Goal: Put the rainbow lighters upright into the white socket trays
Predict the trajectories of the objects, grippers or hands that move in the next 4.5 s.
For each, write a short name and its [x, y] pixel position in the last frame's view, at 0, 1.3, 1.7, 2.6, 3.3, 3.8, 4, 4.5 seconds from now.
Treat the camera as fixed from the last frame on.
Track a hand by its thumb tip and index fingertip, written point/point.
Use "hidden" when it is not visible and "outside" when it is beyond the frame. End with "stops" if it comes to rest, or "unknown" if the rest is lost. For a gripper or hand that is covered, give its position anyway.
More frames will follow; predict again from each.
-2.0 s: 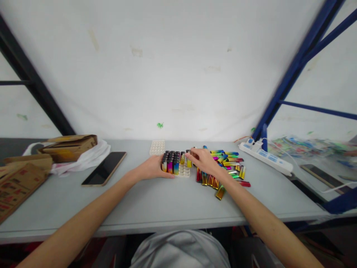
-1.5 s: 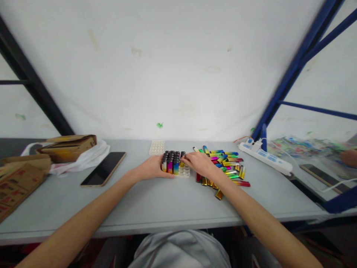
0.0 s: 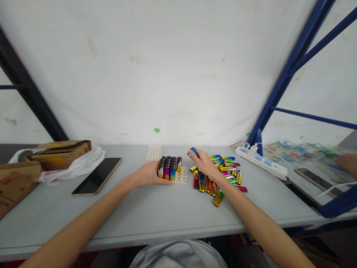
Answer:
blue rainbow lighter: [194, 152] [181, 168] [179, 168] [179, 168] [179, 168] [179, 168] [179, 168] hidden
silver-gold rainbow lighter: [193, 156] [193, 156] [193, 156] [193, 152] [195, 155] [190, 159] [186, 170] [180, 172]
right hand: [189, 150]/[192, 158] [179, 167]/[187, 172] [188, 159]/[193, 164] [189, 151]/[191, 149] [189, 153]/[196, 162] [185, 157]/[188, 162] [181, 164]/[190, 170] [178, 171]/[187, 174]

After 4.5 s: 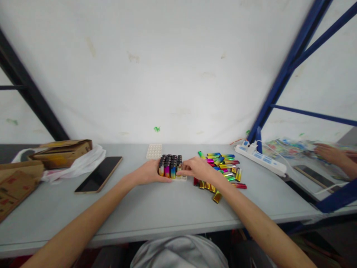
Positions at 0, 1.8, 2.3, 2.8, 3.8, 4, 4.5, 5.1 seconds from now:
blue rainbow lighter: hidden [194, 148] [197, 153] [189, 162] [181, 168] [181, 168] [176, 172] [176, 172]
green rainbow lighter: hidden hidden hidden hidden [201, 155] [201, 155] [201, 152] [195, 148]
right hand: [178, 169]/[187, 172] [188, 148]/[187, 150] [190, 152]/[196, 160] [184, 161]/[191, 165] [179, 171]/[184, 171] [178, 171]/[183, 169] [198, 152]/[200, 150] [190, 147]/[191, 153]

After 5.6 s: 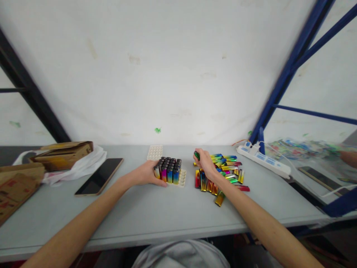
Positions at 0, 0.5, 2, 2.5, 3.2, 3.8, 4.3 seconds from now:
green rainbow lighter: [197, 156] [192, 156] [184, 166] [184, 166] [184, 166] [184, 166] hidden
pink rainbow lighter: hidden hidden [198, 150] [198, 153] [199, 154] [190, 163] [184, 166]
right hand: [194, 148]/[197, 159] [189, 151]/[187, 156] [200, 151]/[198, 151] [194, 146]/[194, 155] [191, 151]/[196, 159] [187, 162]/[191, 167] [183, 168]/[189, 169]

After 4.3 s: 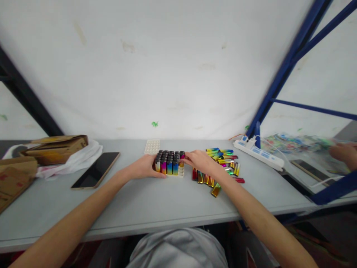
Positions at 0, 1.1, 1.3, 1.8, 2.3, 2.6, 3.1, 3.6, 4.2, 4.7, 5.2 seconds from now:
blue rainbow lighter: hidden [203, 141] [202, 146] [197, 147] [195, 146] [192, 152] [183, 163] stops
green rainbow lighter: hidden hidden hidden hidden hidden hidden hidden hidden [201, 144] [197, 147] [195, 151]
right hand: [181, 162]/[187, 163] [200, 141]/[200, 141] [198, 139]/[199, 147] [190, 143]/[197, 152] [189, 144]/[191, 152] [186, 151]/[195, 158] [180, 163]/[187, 167] [206, 151]/[204, 149] [198, 144]/[196, 142] [195, 140]/[193, 148] [192, 142]/[195, 154]

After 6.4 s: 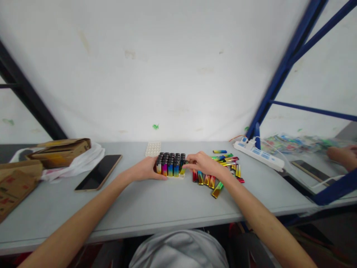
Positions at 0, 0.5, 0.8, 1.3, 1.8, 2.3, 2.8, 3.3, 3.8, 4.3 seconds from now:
white socket tray: [170, 173] [171, 172] [171, 172] [170, 172] [171, 172] [170, 173] [170, 173] [171, 173] [180, 161] [184, 151]
blue rainbow lighter: [220, 152] [219, 150] [218, 149] [200, 146] [196, 151] [197, 153] [192, 157] [184, 170] [192, 148] [192, 148]
left hand: [167, 178]/[167, 163] [167, 178]/[165, 165] [167, 178]/[165, 166] [167, 178]/[165, 165] [167, 179]/[165, 165] [167, 178]/[166, 165] [167, 179]/[166, 165] [168, 179]/[167, 163] [177, 167]/[172, 161] [171, 154]/[166, 146]
right hand: [181, 167]/[190, 169] [210, 145]/[209, 145] [217, 151]/[215, 150] [198, 145]/[198, 147] [195, 142]/[190, 148] [190, 150]/[197, 159] [187, 154]/[193, 160] [181, 170]/[192, 174] [206, 147]/[209, 152] [208, 158]/[206, 156]

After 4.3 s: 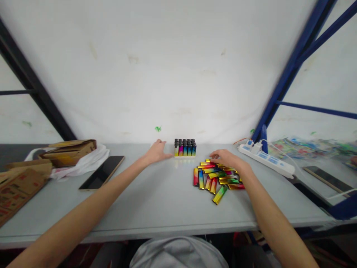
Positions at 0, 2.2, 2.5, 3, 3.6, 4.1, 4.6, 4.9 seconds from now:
white socket tray: [157, 150] [180, 170] [180, 171] [180, 172] [179, 169] [182, 166] stops
green rainbow lighter: hidden [190, 150] [172, 156] stops
red rainbow lighter: hidden hidden hidden hidden [207, 161] [204, 151] [197, 147] [191, 149]
left hand: [172, 156]/[168, 147] [173, 181]/[172, 165] [174, 181]/[172, 165] [174, 182]/[172, 167] [172, 178]/[172, 165] [178, 175]/[176, 162] [178, 177]/[177, 164] [178, 178]/[177, 164]
right hand: [210, 160]/[208, 159] [188, 149]/[190, 157] [174, 154]/[180, 160] [171, 162]/[176, 160] [208, 164]/[205, 162] [204, 151]/[203, 151] [195, 141]/[193, 147] [186, 142]/[190, 151]

